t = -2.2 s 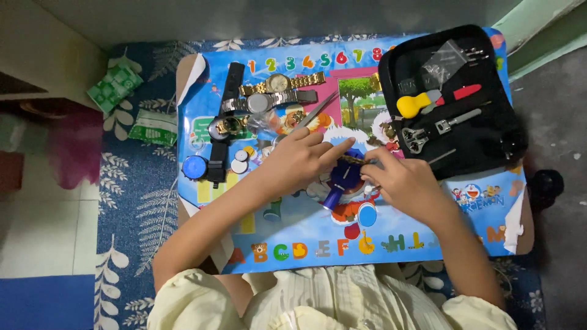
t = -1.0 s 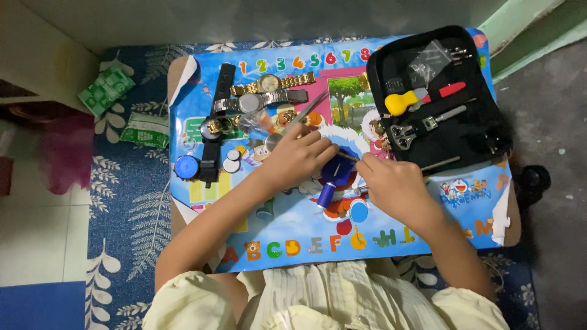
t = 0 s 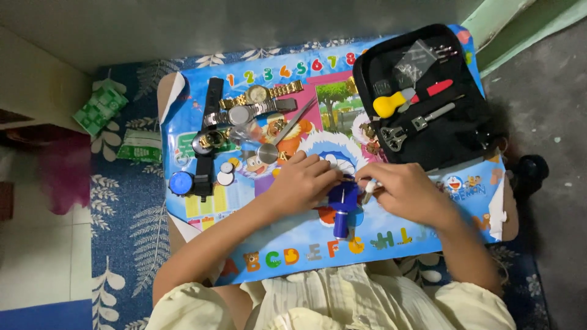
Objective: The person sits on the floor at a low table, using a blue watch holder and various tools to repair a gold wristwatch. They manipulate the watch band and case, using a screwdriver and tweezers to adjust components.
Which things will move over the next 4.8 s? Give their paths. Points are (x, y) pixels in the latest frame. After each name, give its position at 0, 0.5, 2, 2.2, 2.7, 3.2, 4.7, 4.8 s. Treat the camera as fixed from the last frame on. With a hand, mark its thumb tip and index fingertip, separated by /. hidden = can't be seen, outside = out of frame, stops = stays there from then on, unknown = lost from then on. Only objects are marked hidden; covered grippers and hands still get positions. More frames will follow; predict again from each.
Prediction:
blue watch band holder tool: (342, 204) (345, 203) (351, 221) (351, 221) (351, 221) (351, 221) (364, 217) (373, 216)
gold metal-band wristwatch: (347, 179) (348, 179) (335, 179) (325, 183) (320, 195) (337, 172) (367, 196) (371, 195)
small white-tipped watch hammer: (376, 187) (385, 182) (392, 195) (383, 196) (392, 214) (379, 195) (385, 196) (387, 194)
left hand: (340, 178)/(336, 176) (339, 183)/(334, 176) (324, 180)/(334, 183) (318, 180)/(332, 183) (329, 181)/(332, 185) (348, 170)/(347, 173) (357, 192)/(357, 193) (360, 191)/(359, 192)
right hand: (377, 185)/(358, 183) (371, 173)/(367, 171) (374, 174)/(367, 175) (358, 192)/(359, 188) (363, 203)/(353, 208) (362, 195)/(356, 203) (388, 201)/(398, 217) (391, 199)/(401, 216)

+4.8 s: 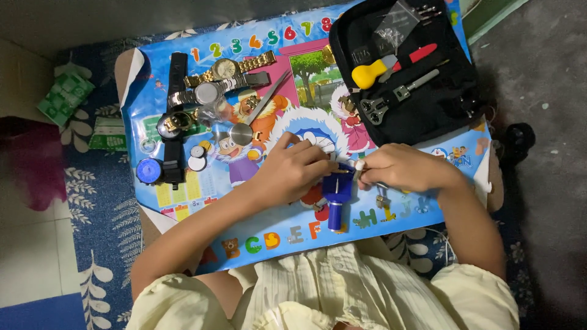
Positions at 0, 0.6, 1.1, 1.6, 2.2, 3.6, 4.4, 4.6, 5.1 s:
small white-tipped watch hammer: (360, 169) (371, 169) (370, 169) (380, 166) (376, 164) (367, 167) (369, 167) (368, 166) (361, 176)
right hand: (365, 174)/(375, 191) (378, 170)/(387, 189) (376, 169)/(385, 190) (385, 168)/(374, 177) (361, 162)/(358, 169) (372, 151)/(357, 169) (375, 147)/(357, 165) (374, 148)/(356, 165) (367, 153)/(357, 171)

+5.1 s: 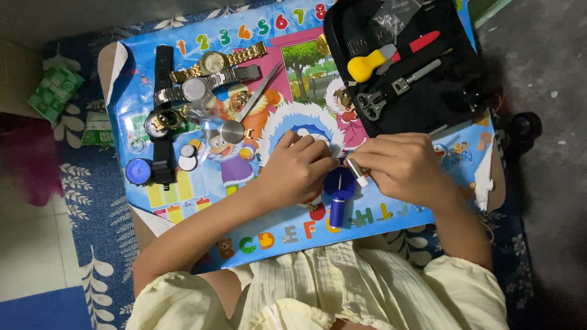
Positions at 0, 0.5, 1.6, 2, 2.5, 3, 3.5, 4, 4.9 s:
gold metal-band wristwatch: hidden hidden (343, 170) (309, 177) (312, 174) (311, 174) (314, 172) (313, 174) (278, 167)
small white-tipped watch hammer: (360, 171) (357, 172) (452, 159) (420, 176) (404, 197) (405, 193) (409, 195) (416, 193) (401, 191)
left hand: (328, 165)/(333, 164) (330, 164)/(331, 164) (342, 165)/(339, 162) (334, 178)/(335, 185) (332, 186)/(335, 186) (329, 176)/(335, 181) (344, 191)/(336, 190) (331, 183)/(329, 197) (330, 190)/(327, 175)
right hand: (366, 147)/(355, 167) (363, 150)/(351, 164) (430, 144)/(418, 159) (400, 162)/(387, 166) (378, 182)/(369, 178) (396, 173)/(390, 179) (396, 162)/(395, 165) (406, 155)/(399, 164) (384, 187)/(381, 187)

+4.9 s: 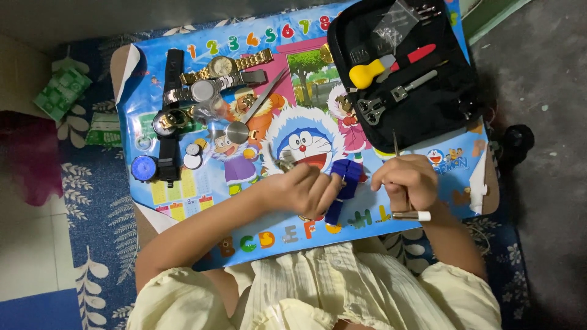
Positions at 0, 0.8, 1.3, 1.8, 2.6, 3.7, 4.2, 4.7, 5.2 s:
gold metal-band wristwatch: (285, 163) (252, 164) (303, 138) (359, 161) (312, 122) (334, 125) (330, 119) stops
small white-tipped watch hammer: (405, 188) (425, 191) (428, 185) (399, 184) (398, 185) (391, 181) (386, 181) stops
left hand: (335, 186)/(333, 173) (328, 167)/(335, 156) (355, 150)/(351, 149) (358, 163)/(351, 160) (359, 165)/(355, 158) (358, 163)/(347, 163) (350, 162)/(346, 162) stops
right hand: (389, 183)/(385, 184) (391, 184)/(399, 189) (399, 174)/(395, 167) (379, 153)/(372, 156) (376, 156)/(371, 157) (368, 157)/(367, 157) (360, 160)/(358, 158) stops

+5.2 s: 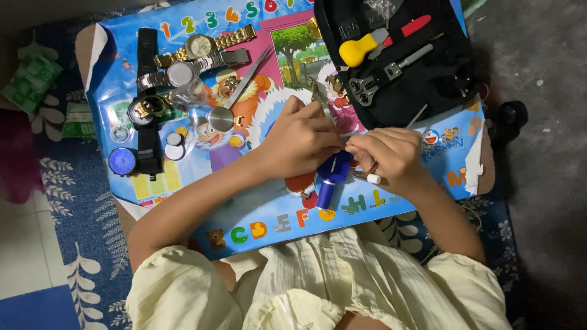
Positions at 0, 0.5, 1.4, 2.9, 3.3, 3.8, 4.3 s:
blue watch band holder tool: (332, 175) (332, 174) (333, 173) (334, 169) (336, 169) (337, 164) (338, 169)
gold metal-band wristwatch: (318, 98) (318, 98) (319, 97) (322, 126) (325, 126) (317, 115) (317, 108)
left hand: (344, 141)/(337, 145) (344, 142)/(337, 145) (346, 142)/(337, 144) (309, 124)/(315, 118) (340, 151)/(328, 124) (318, 205)/(316, 182) (344, 155)/(333, 141)
right hand: (352, 146)/(349, 144) (354, 144)/(352, 143) (354, 144)/(353, 143) (354, 142)/(356, 141) (354, 146)/(356, 141) (359, 143)/(359, 137) (356, 142)/(354, 138)

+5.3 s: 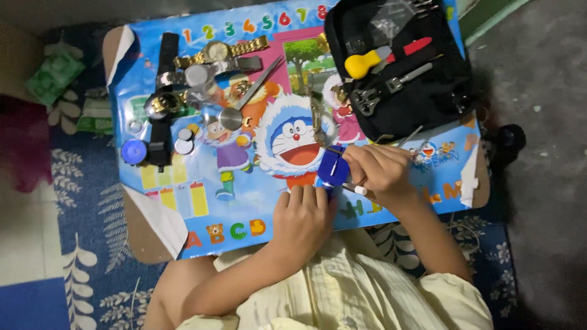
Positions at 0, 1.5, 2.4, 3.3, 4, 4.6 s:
blue watch band holder tool: (332, 172) (346, 187) (343, 177) (347, 178) (348, 176) (342, 174)
gold metal-band wristwatch: (318, 121) (315, 142) (320, 136) (319, 137) (324, 136) (357, 147)
small white-tipped watch hammer: (367, 178) (370, 178) (375, 175) (374, 176) (377, 174) (398, 165)
left hand: (333, 194)/(318, 200) (360, 211)/(339, 211) (338, 191)/(325, 183) (344, 197)/(330, 191) (348, 193)/(326, 177) (353, 149)/(352, 142)
right hand: (348, 155)/(347, 154) (350, 152)/(345, 153) (363, 145)/(359, 150) (363, 144)/(358, 149) (367, 140)/(362, 149) (370, 140)/(371, 147)

